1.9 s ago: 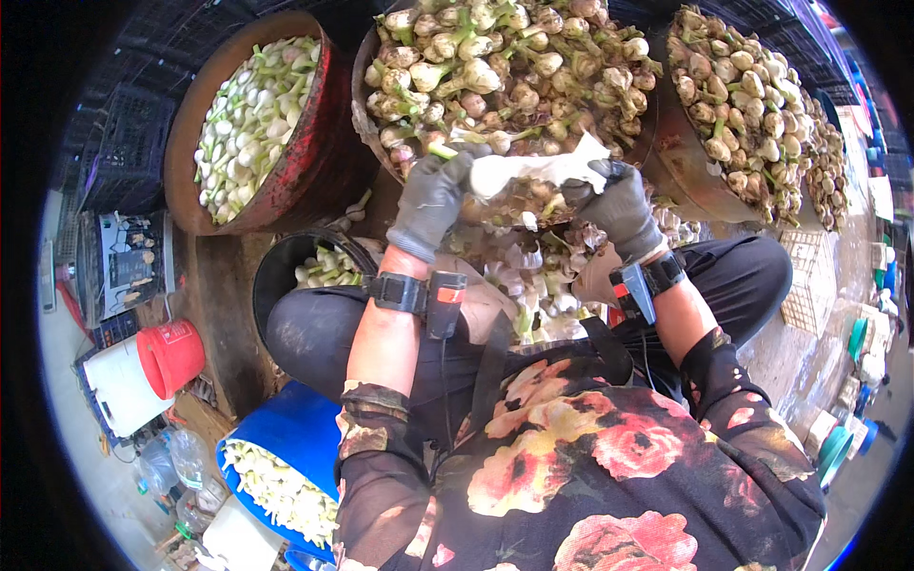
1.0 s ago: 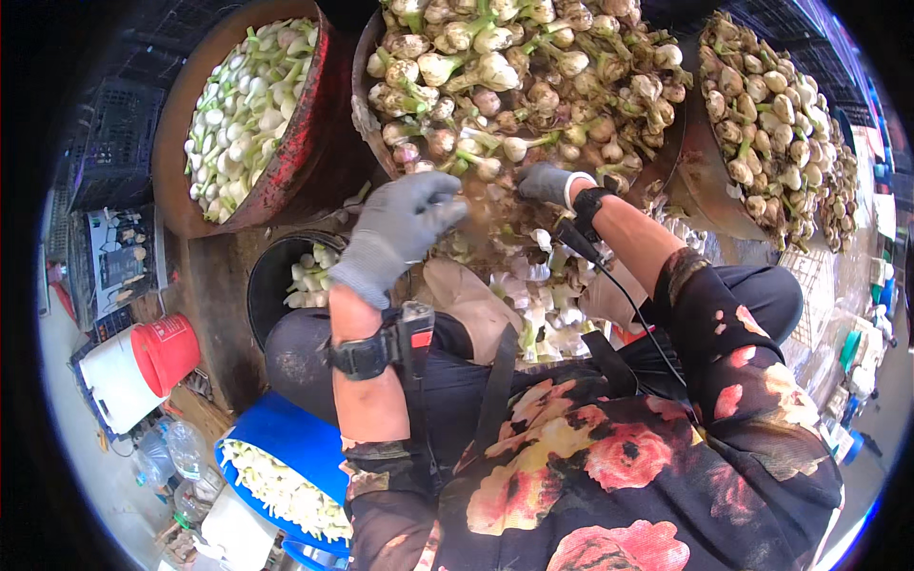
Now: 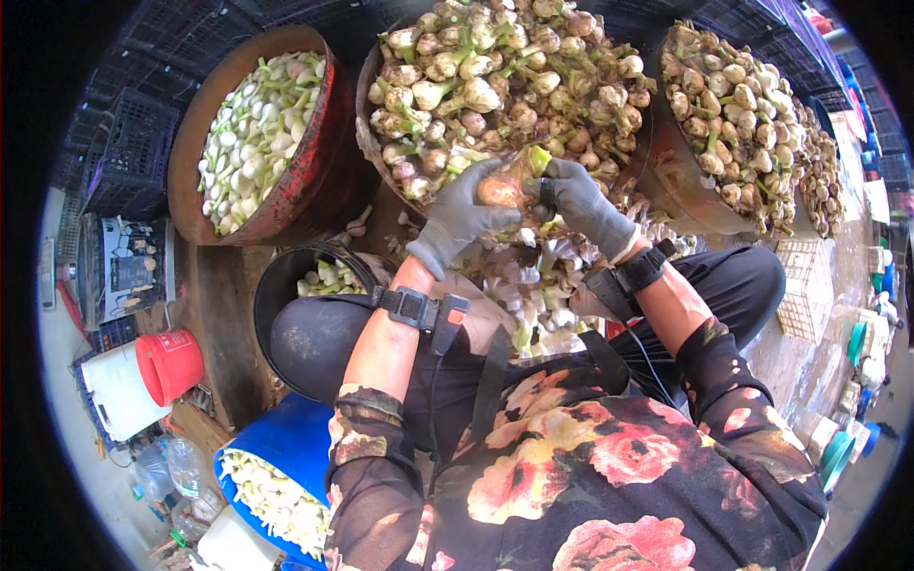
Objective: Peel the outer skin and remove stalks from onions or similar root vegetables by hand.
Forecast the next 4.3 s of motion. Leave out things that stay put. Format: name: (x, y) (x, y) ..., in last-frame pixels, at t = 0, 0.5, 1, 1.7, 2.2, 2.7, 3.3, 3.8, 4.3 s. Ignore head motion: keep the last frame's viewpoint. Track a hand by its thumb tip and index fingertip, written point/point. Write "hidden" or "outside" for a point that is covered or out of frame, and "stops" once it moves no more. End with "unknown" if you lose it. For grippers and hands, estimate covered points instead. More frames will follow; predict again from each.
large garlic bulb with green stalk: (501, 188) (501, 192) (483, 175) (500, 199) (439, 148) (480, 171) (377, 122) hidden hidden
left hand: (521, 217)/(500, 166) (490, 177)/(498, 166) (464, 156)/(489, 158) (501, 190)/(494, 181) (404, 156)/(414, 139) (448, 162)/(463, 153) (365, 143)/(373, 129) (379, 129)/(400, 120) (522, 212)/(508, 158)
right hand: (522, 179)/(529, 190) (528, 187)/(521, 186) (535, 191)/(529, 184) (571, 215)/(571, 196) (614, 232)/(605, 225) (535, 174)/(519, 172) (564, 212)/(547, 204) (557, 195)/(553, 191) (531, 162)/(529, 171)

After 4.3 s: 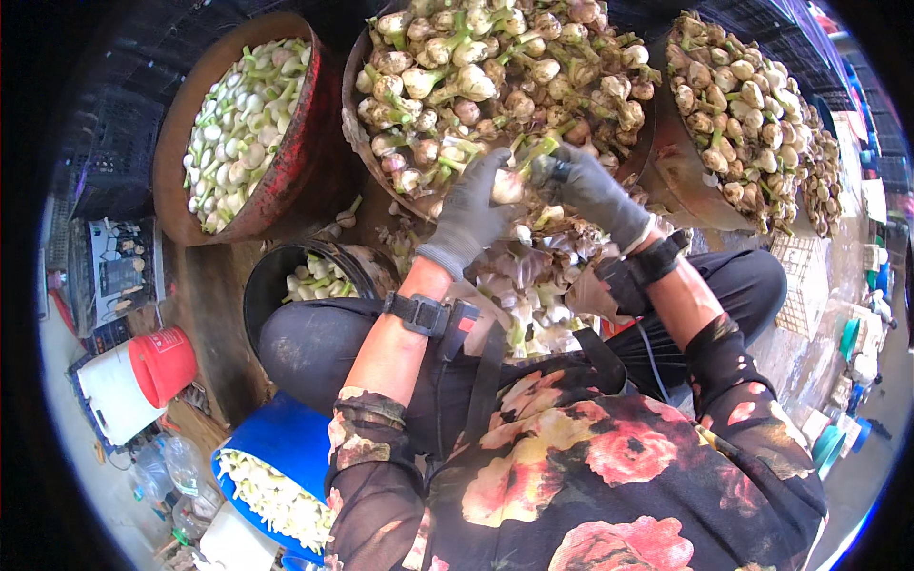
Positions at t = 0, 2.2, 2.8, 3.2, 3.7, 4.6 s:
left hand: (518, 210)/(504, 153) (318, 231)/(308, 220) (451, 202)/(437, 164) (492, 201)/(480, 149) (507, 211)/(489, 159) (495, 192)/(502, 178)
right hand: (530, 159)/(526, 168) (556, 198)/(541, 185) (514, 182)/(509, 178) (506, 159)/(501, 162) (506, 164)/(508, 170) (513, 181)/(511, 173)

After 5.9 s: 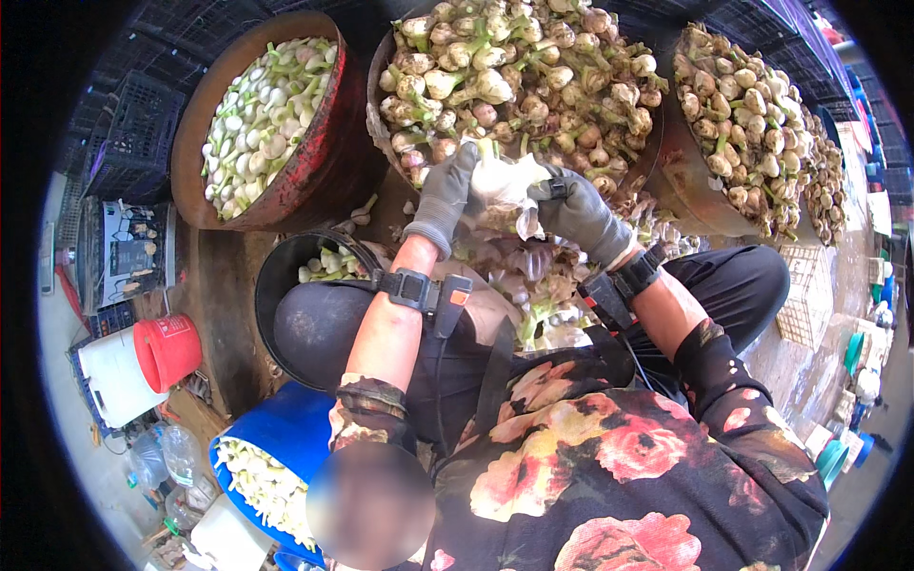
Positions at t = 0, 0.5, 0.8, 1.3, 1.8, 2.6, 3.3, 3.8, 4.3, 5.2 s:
pinkish garlic bulb: (490, 178) (505, 193) (397, 227) hidden hidden hidden hidden hidden hidden hidden
garlic bulb with green stalk: hidden hidden hidden hidden (479, 170) (479, 157) (481, 155) (495, 165) (499, 172) (502, 195)
left hand: (472, 146)/(480, 159) (491, 175)/(492, 171) (381, 219)/(383, 209) (445, 169)/(437, 152) (484, 189)/(464, 143) (454, 136)/(482, 151) (460, 140)/(488, 151) (478, 149)/(495, 163) (488, 162)/(485, 153) (504, 189)/(508, 174)
right hand: (528, 199)/(523, 186) (584, 182)/(575, 178) (596, 268)/(588, 265) (502, 158)/(512, 159) (495, 155)/(494, 160) (507, 170)/(503, 155) (523, 148)/(512, 146) (517, 155)/(510, 143) (531, 148)/(525, 140) (536, 187)/(537, 179)

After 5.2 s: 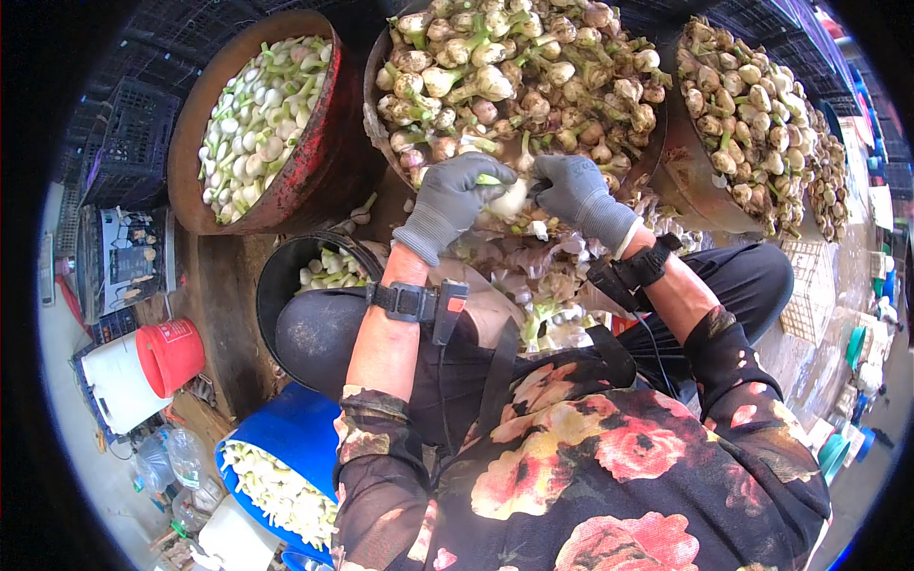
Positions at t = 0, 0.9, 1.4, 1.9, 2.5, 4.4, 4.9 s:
pinkish garlic bulb: hidden hidden hidden hidden hidden (492, 158) (516, 177)
left hand: (506, 192)/(510, 176) (423, 199)/(412, 168) (490, 199)/(483, 137) (519, 192)/(502, 148) (467, 142)/(488, 156) (510, 175)/(482, 153) (544, 202)/(508, 137)
right hand: (538, 188)/(539, 180) (480, 200)/(472, 196) (513, 163)/(499, 156) (525, 157)/(521, 159) (529, 169)/(521, 152) (531, 155)/(527, 121) (544, 167)/(542, 171)

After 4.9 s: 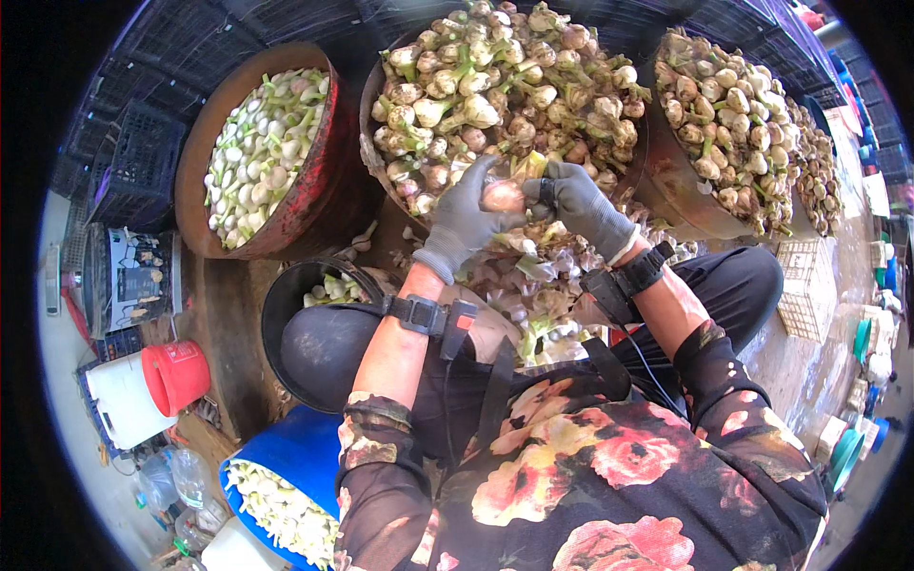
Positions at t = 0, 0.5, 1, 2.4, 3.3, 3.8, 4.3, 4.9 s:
pale garlic bulb with stalk: hidden hidden hidden hidden hidden hidden (499, 205) (484, 180)
left hand: (528, 219)/(492, 161) (464, 160)/(498, 169) (504, 184)/(479, 168) (324, 159)/(354, 142) (394, 144)/(417, 140) (404, 142)/(422, 139) (486, 198)/(479, 152) (501, 202)/(475, 166)
right hand: (526, 187)/(526, 190) (525, 200)/(515, 183) (515, 199)/(510, 183) (544, 215)/(528, 207) (548, 200)/(533, 197) (520, 237)/(514, 239) (533, 210)/(529, 211) (540, 245)/(549, 238)

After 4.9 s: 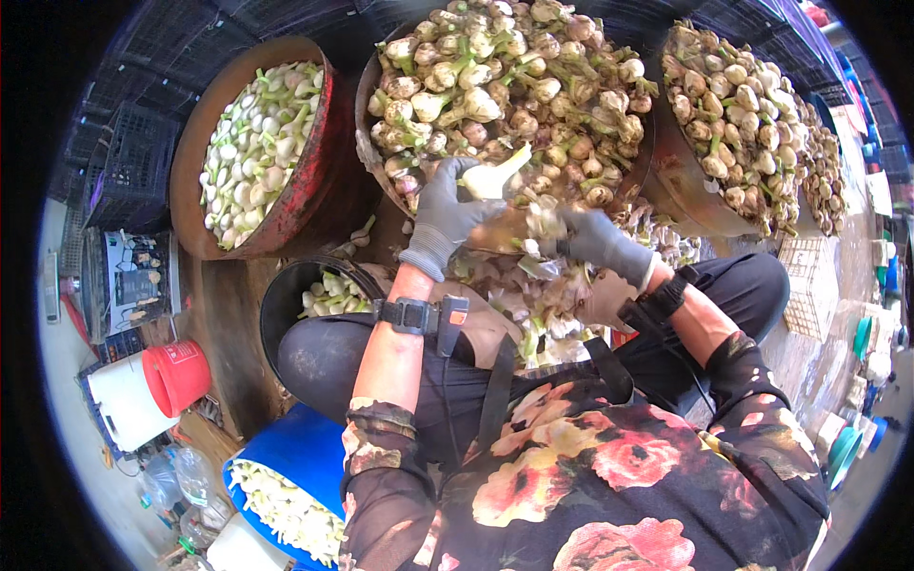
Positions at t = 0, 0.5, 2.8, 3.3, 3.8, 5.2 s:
pale garlic bulb with stalk: (486, 180) (502, 195) (497, 215) (450, 183) (438, 183) hidden
left hand: (503, 202)/(475, 165) (525, 218)/(497, 176) (477, 181)/(484, 198) (416, 174)/(436, 167) (402, 168)/(414, 168) (516, 218)/(497, 158)
right hand: (543, 246)/(553, 239) (525, 189)/(517, 190) (537, 218)/(536, 203) (565, 271)/(565, 253) (506, 241)/(491, 229) (511, 172)/(518, 183)

